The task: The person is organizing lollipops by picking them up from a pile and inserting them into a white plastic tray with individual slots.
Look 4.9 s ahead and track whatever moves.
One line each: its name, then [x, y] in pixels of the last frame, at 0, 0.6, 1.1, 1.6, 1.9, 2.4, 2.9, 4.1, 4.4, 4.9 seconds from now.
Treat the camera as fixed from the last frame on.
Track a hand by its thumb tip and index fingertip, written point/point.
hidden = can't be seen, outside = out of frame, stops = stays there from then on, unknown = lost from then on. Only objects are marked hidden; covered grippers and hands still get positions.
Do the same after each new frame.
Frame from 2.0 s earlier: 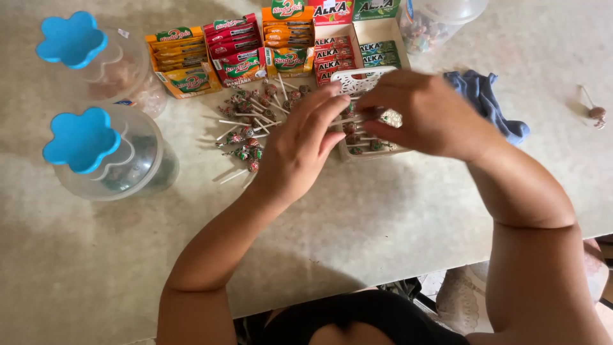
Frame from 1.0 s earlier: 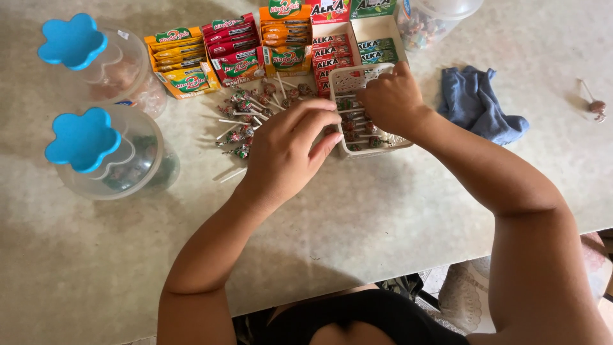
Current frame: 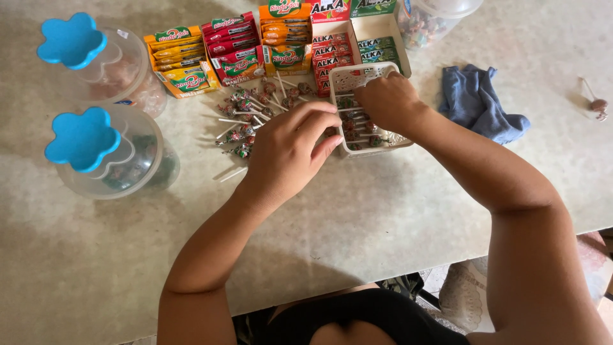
left hand: [341, 135]/[339, 122] [341, 136]/[336, 122] [339, 131]/[335, 127] [341, 134]/[336, 127] [341, 121]/[337, 120] [360, 89]/[354, 100] [352, 87]/[350, 101] [350, 87]/[344, 102] [347, 88]/[345, 101] [341, 74]/[345, 88]
right hand: [368, 102]/[368, 99] [354, 97]/[349, 88] [352, 97]/[342, 93] [375, 101]/[375, 103] [382, 97]/[381, 100] [369, 102]/[379, 95] [382, 91]/[384, 95] [381, 94]/[377, 99] [381, 96]/[377, 99] [372, 106]/[370, 89]

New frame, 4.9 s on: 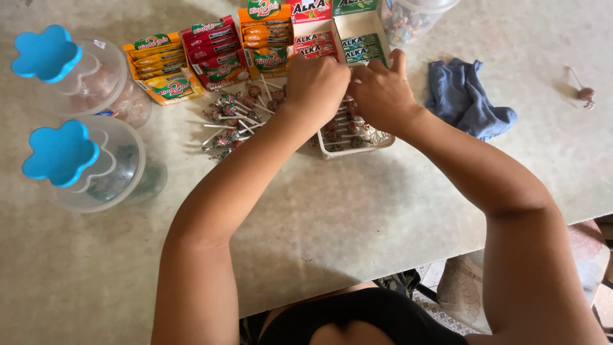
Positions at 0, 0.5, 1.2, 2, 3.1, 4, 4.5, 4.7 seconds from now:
green-wrapped lollipop: hidden hidden [323, 104] [299, 137] [307, 116] [327, 112] hidden hidden
left hand: [325, 79]/[329, 92] [263, 160]/[257, 155] [283, 110]/[277, 111] [294, 121]/[317, 146] [314, 122]/[299, 106] [287, 118]/[275, 98] [287, 115]/[275, 96] [279, 116]/[269, 94]
right hand: [359, 109]/[356, 92] [334, 107]/[330, 86] [308, 119]/[301, 91] [310, 131]/[308, 136] [315, 109]/[319, 106] [328, 117]/[330, 108] [327, 122]/[325, 114] [324, 119]/[322, 109]

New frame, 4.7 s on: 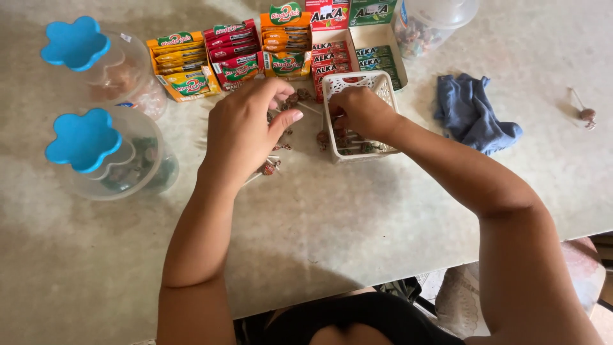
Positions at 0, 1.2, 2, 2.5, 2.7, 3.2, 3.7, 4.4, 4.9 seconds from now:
red-wrapped lollipop: hidden [337, 135] [328, 145] [334, 137] [336, 119] [334, 124] [331, 119] hidden hidden
left hand: [296, 114]/[288, 93] [333, 148]/[324, 105] [326, 121]/[339, 158] [337, 143]/[328, 124] [339, 126]/[328, 127] [329, 127]/[326, 111] [332, 123]/[324, 113] [341, 136]/[336, 105] [315, 119]/[313, 97]
right hand: [333, 123]/[332, 114] [334, 140]/[327, 121] [352, 126]/[340, 140] [342, 127]/[344, 127] [344, 125]/[352, 113] [347, 123]/[349, 118] [344, 121]/[343, 117] [369, 126]/[375, 130] [370, 116]/[370, 123]

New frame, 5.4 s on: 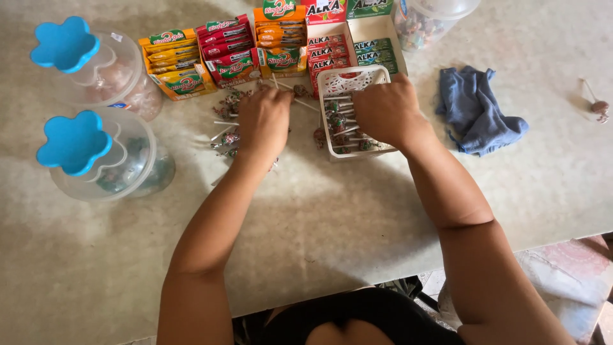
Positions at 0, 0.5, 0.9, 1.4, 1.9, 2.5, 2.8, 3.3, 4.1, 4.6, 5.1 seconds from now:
red-wrapped lollipop: hidden [291, 103] [317, 100] [327, 137] [329, 142] [331, 139] [326, 136] [333, 138] [347, 124] hidden hidden
left hand: [284, 102]/[288, 100] [296, 112]/[295, 82] [324, 116]/[281, 72] [301, 98]/[321, 113] [327, 157]/[329, 131] [327, 143]/[326, 114] [340, 143]/[313, 128] [344, 141]/[317, 123] [337, 134]/[339, 117] [360, 106]/[343, 123] [346, 116]/[344, 128]
right hand: [365, 105]/[369, 114] [354, 113]/[363, 97] [334, 114]/[338, 103] [350, 136]/[336, 133] [338, 133]/[338, 146] [341, 128]/[338, 143] [341, 129]/[341, 127] [339, 144]/[332, 121] [351, 129]/[350, 125] [367, 111]/[361, 106] [362, 104]/[371, 111]

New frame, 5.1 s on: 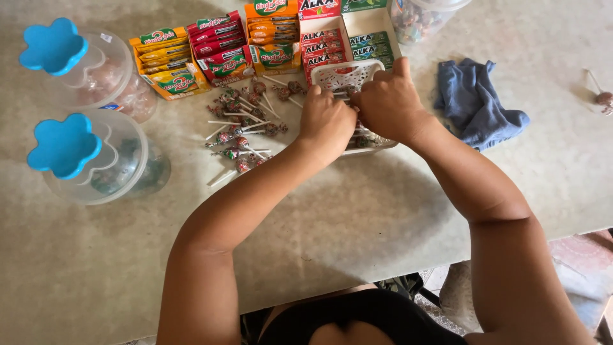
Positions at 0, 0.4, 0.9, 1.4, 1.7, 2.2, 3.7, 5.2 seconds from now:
left hand: [343, 115]/[342, 126] [338, 114]/[334, 134] [339, 115]/[339, 130] [334, 112]/[336, 130] [338, 108]/[337, 129] [337, 109]/[336, 126] [332, 102]/[334, 105] [313, 151]/[290, 130]
right hand: [360, 102]/[369, 109] [363, 108]/[369, 117] [363, 107]/[368, 118] [373, 128]/[375, 139] [377, 126]/[382, 137] [375, 128]/[381, 140] [370, 119]/[366, 132] [316, 141]/[315, 121]

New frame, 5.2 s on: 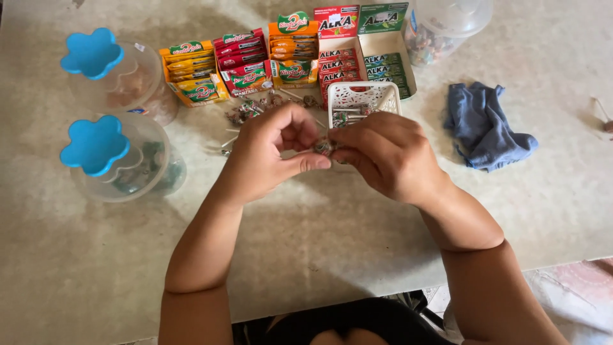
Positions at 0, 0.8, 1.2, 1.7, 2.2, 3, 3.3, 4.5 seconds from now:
red-wrapped lollipop: [323, 148] [328, 154] [326, 138] [328, 140] [346, 141] hidden hidden hidden
left hand: [330, 162]/[309, 142] [327, 167]/[323, 141] [335, 149]/[317, 128] [326, 151]/[311, 118] [343, 146]/[334, 101] [326, 149]/[320, 118] [275, 122]/[269, 95] [282, 107]/[259, 107]
right hand: [334, 154]/[333, 134] [340, 147]/[343, 149] [347, 131]/[343, 130] [337, 130]/[340, 133] [346, 145]/[347, 125] [377, 138]/[372, 133] [377, 136]/[375, 135] [336, 133]/[338, 79]

